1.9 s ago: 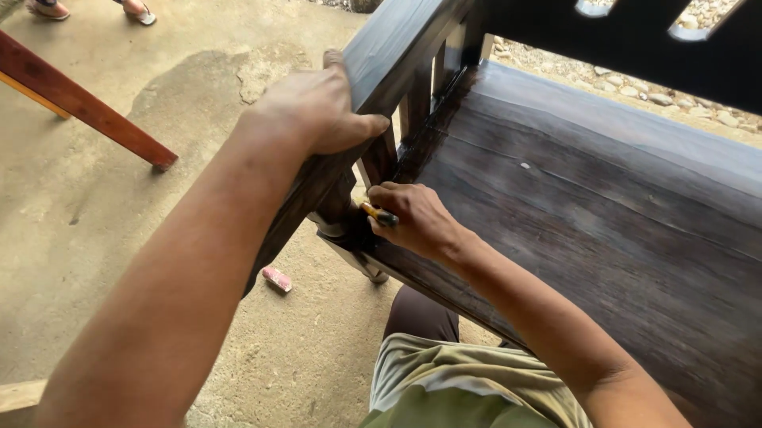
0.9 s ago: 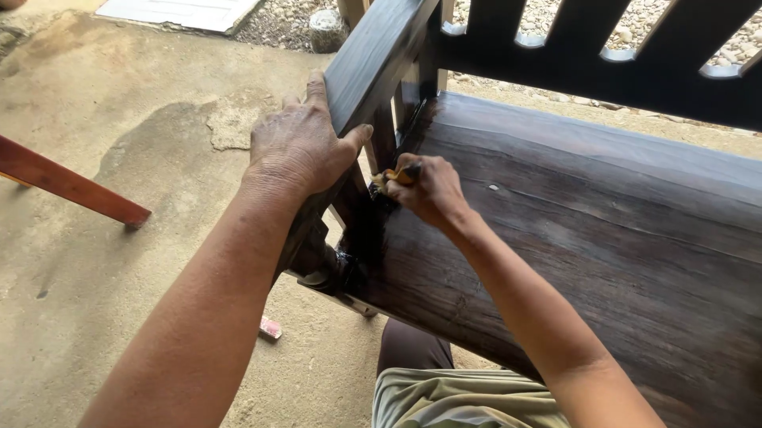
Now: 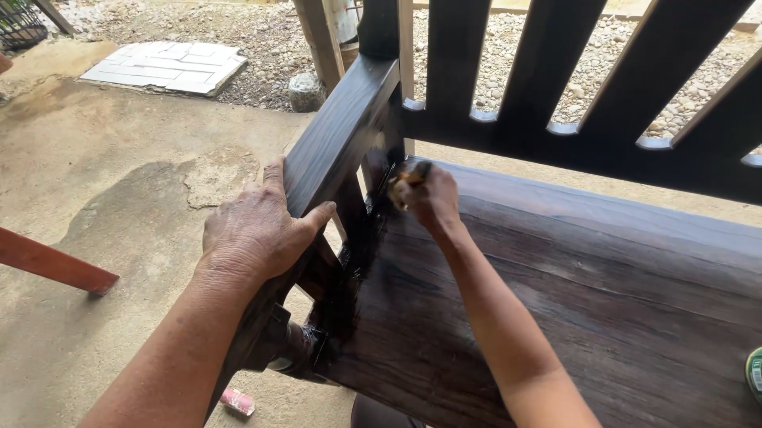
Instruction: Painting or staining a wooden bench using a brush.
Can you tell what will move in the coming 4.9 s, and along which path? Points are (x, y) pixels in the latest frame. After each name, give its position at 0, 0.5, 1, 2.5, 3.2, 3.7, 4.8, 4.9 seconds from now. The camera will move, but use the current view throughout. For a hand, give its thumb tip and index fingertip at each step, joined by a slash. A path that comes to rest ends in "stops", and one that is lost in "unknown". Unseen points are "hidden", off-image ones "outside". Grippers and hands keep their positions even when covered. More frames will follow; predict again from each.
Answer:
paintbrush with yellow and black handle: (408, 178) (419, 167) (380, 199) (352, 267) (353, 267) (412, 215) (377, 261) (375, 277)
left hand: (332, 212)/(274, 160) (333, 213)/(274, 162) (334, 213)/(274, 158) (332, 201)/(271, 152) (325, 183)/(273, 154) stops
right hand: (400, 183)/(408, 185) (410, 159)/(410, 165) (372, 192)/(377, 183) (343, 259)/(346, 250) (345, 259)/(348, 247) (406, 205)/(406, 208) (366, 252)/(368, 256) (365, 269)/(369, 274)

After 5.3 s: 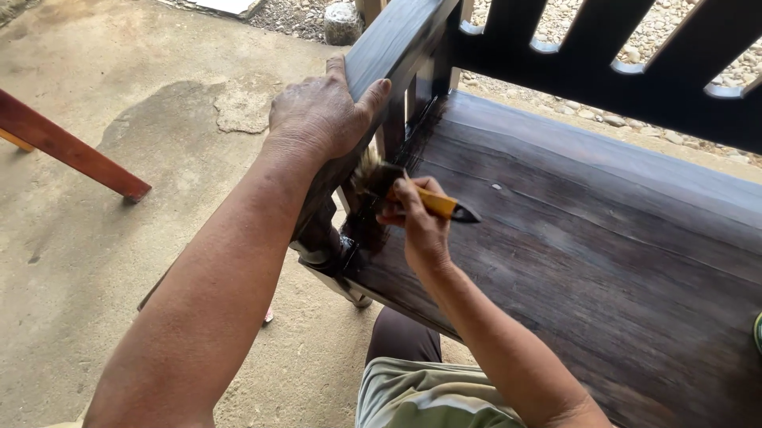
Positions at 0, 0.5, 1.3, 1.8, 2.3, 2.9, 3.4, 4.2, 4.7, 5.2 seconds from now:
paintbrush with yellow and black handle: (413, 195) (395, 223) (360, 245) (418, 231) (409, 216) (403, 207) (454, 127) (478, 77) (465, 69) (477, 73)
left hand: (383, 88)/(333, 57) (385, 87)/(334, 50) (385, 91)/(335, 52) (381, 88)/(332, 54) (380, 86)/(332, 65) (366, 80)/(334, 70) (367, 82)/(336, 72) (371, 91)/(341, 78) stops
right hand: (400, 184)/(401, 190) (379, 213)/(381, 219) (356, 243)/(365, 239) (400, 225)/(409, 226) (400, 206)/(398, 209) (387, 214)/(383, 199) (442, 126)/(435, 122) (466, 77)/(463, 76) (460, 61)/(466, 61) (459, 66)/(464, 70)

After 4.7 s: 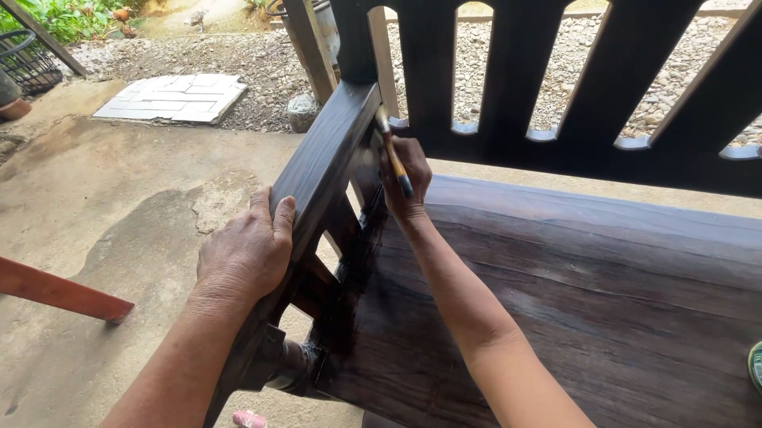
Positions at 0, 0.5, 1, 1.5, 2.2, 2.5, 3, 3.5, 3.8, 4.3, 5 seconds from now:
paintbrush with yellow and black handle: (392, 152) (406, 152) (376, 222) (348, 301) (415, 145) (398, 143) (412, 134) (439, 131) (399, 146) (407, 123) (400, 139)
right hand: (385, 146)/(391, 144) (387, 148)/(393, 151) (358, 220)/(362, 215) (333, 315)/(330, 302) (404, 139)/(405, 140) (387, 138)/(391, 140) (397, 132)/(403, 134) (424, 128)/(425, 128) (385, 142)/(390, 143) (392, 122)/(399, 123) (384, 137)/(391, 139)

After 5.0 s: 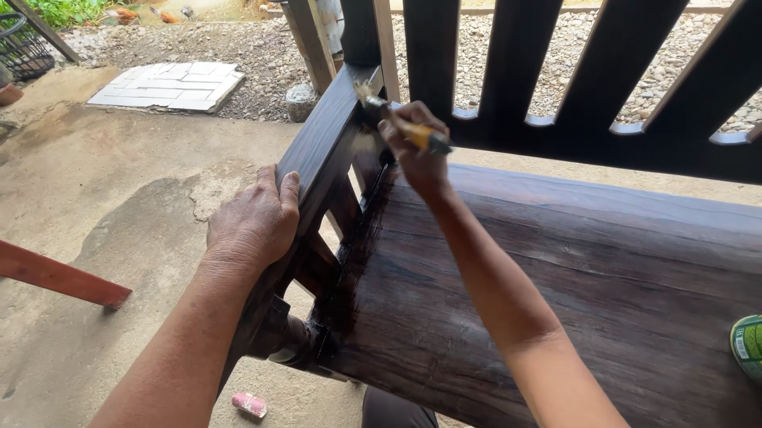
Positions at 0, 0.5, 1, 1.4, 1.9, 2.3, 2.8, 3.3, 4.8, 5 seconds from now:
paintbrush with yellow and black handle: (400, 121) (364, 195) (347, 223) (387, 191) (368, 195) (325, 282) (337, 327) (337, 354) (335, 363) (364, 359)
left hand: (290, 181)/(268, 174) (279, 182)/(260, 169) (160, 371)/(100, 328) (228, 365)/(150, 316) (239, 385)/(117, 301) (250, 418)/(99, 305) (251, 405)/(100, 303) (245, 403)/(92, 308) (236, 401)/(85, 313) (238, 406)/(94, 313)
right hand: (385, 119)/(391, 122) (348, 190)/(357, 187) (341, 237)/(334, 227) (373, 191)/(377, 189) (353, 207)/(353, 200) (313, 295)/(310, 282) (328, 325)/(326, 323) (319, 346)/(325, 344) (321, 355)/(326, 350) (340, 352)/(342, 353)

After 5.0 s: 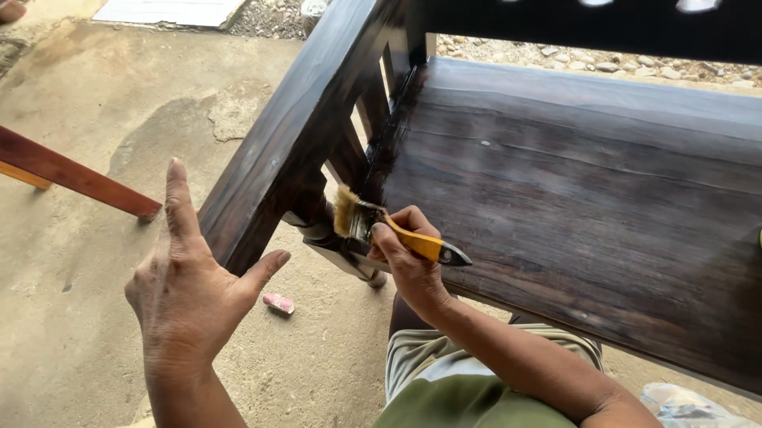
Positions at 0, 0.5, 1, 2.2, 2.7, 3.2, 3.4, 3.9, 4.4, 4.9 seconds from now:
paintbrush with yellow and black handle: (396, 235) (392, 239) (424, 223) (421, 219) (390, 236) (401, 230) (428, 235) (450, 268) (445, 251) (419, 245)
left hand: (290, 259)/(165, 165) (278, 261)/(160, 177) (274, 246)/(152, 178) (233, 217)/(183, 200) unknown
right hand: (374, 228)/(376, 231) (374, 231)/(376, 235) (412, 211)/(409, 218) (405, 206)/(408, 197) (378, 229)/(382, 217) (389, 231)/(395, 222) (412, 234)/(411, 222) (432, 253)/(433, 250) (428, 245)/(426, 236) (404, 236)/(405, 228)

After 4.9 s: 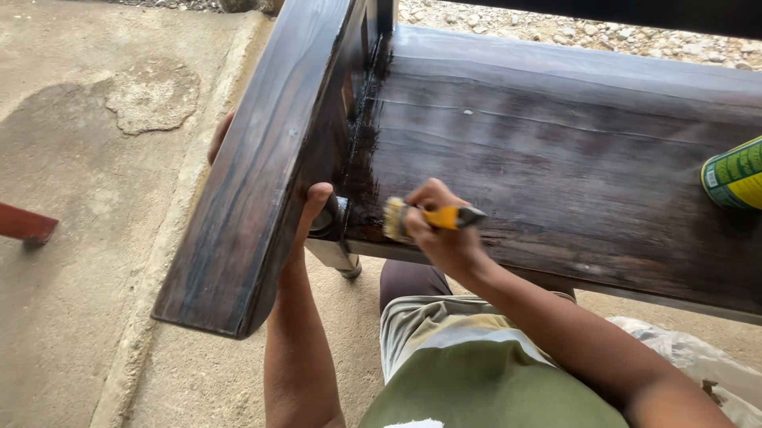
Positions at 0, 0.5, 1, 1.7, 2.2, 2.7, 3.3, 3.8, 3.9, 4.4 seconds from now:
paintbrush with yellow and black handle: (430, 219) (458, 223) (403, 234) (488, 205) (431, 193) (534, 183) (373, 155) (501, 170) (484, 156) (387, 158)
left hand: (340, 201)/(244, 138) (331, 201)/(231, 137) (332, 202)/(233, 136) (312, 201)/(246, 150) (312, 203)/(260, 156) (326, 178)/(230, 162) (312, 206)/(270, 188) (303, 213)/(265, 186) (302, 212)/(266, 190) (299, 196)/(269, 162)
right hand: (413, 211)/(414, 203) (436, 217)/(436, 211) (387, 223)/(388, 217) (469, 198)/(474, 196) (409, 188)/(416, 182) (517, 208)/(511, 199) (363, 172)/(361, 160) (501, 197)/(486, 195) (488, 172)/(477, 175) (374, 161)/(375, 157)

